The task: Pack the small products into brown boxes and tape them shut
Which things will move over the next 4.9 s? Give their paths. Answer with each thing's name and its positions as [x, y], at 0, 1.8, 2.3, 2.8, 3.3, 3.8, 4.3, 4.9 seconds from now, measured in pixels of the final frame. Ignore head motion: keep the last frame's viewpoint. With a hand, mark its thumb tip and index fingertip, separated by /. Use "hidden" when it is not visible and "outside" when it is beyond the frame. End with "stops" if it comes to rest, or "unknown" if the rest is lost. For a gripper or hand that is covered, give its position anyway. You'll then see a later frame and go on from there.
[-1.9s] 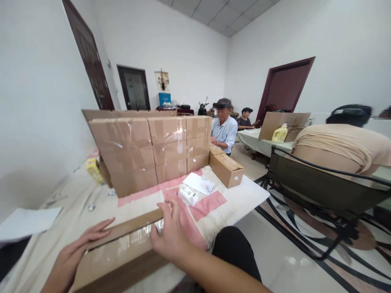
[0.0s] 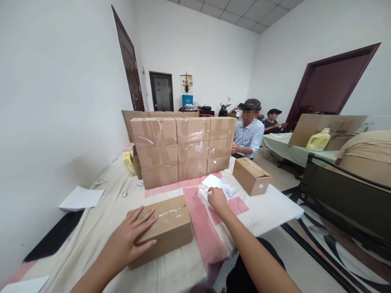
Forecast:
long brown cardboard box: [160, 230] [160, 230] [160, 230] [160, 230] [160, 230] [160, 230] [160, 230] [152, 226]
right hand: [212, 196]/[209, 192] [209, 195]/[211, 196] [210, 195]/[211, 197] [214, 193]/[215, 197] [212, 196]/[220, 196] [213, 201]/[221, 196] [214, 204]/[219, 201] [192, 219]/[194, 218]

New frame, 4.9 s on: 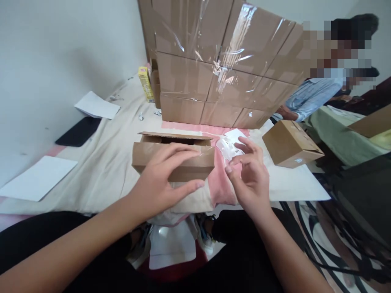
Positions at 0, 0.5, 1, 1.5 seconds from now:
strip of clear tape: [215, 156] [200, 193] [178, 144] hidden
left hand: [200, 178]/[202, 154] [189, 190]/[193, 199] [179, 145]/[173, 148] [179, 144]/[172, 141]
right hand: [228, 167]/[231, 168] [204, 160]/[211, 134] [198, 150]/[189, 141] [198, 150]/[189, 141]

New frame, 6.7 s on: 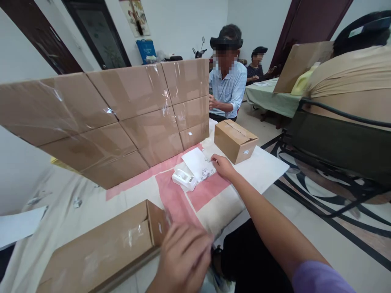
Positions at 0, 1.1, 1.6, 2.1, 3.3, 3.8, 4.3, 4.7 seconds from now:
long brown cardboard box: [104, 254] [104, 254] [104, 254] [112, 245] [108, 246] stops
small white label: [212, 160] [169, 249] [161, 245] [158, 232] hidden hidden hidden hidden
left hand: [202, 241]/[211, 242] [169, 259]/[173, 249] [151, 257]/[156, 247] [115, 238]/[116, 216] [117, 239]/[119, 217] stops
right hand: [214, 162]/[211, 163] [173, 256]/[167, 245] [163, 247]/[157, 249] [160, 230]/[161, 237] [157, 238]/[157, 235] [158, 239]/[157, 240] [161, 244]/[154, 229] [162, 245]/[161, 239]

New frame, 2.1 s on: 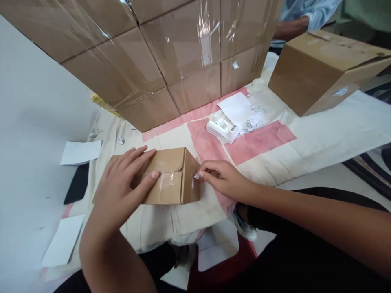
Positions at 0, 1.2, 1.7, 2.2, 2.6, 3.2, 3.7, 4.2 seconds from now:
long brown cardboard box: [153, 177] [150, 177] [150, 177] [148, 178] [149, 178] [150, 179] [147, 180] [146, 181]
right hand: [200, 174]/[201, 181] [196, 182]/[196, 178] [196, 182]/[196, 183] [200, 188]/[193, 173] [201, 189]/[199, 183] [196, 182]/[196, 186] [198, 189]/[197, 183] [197, 181]/[197, 184]

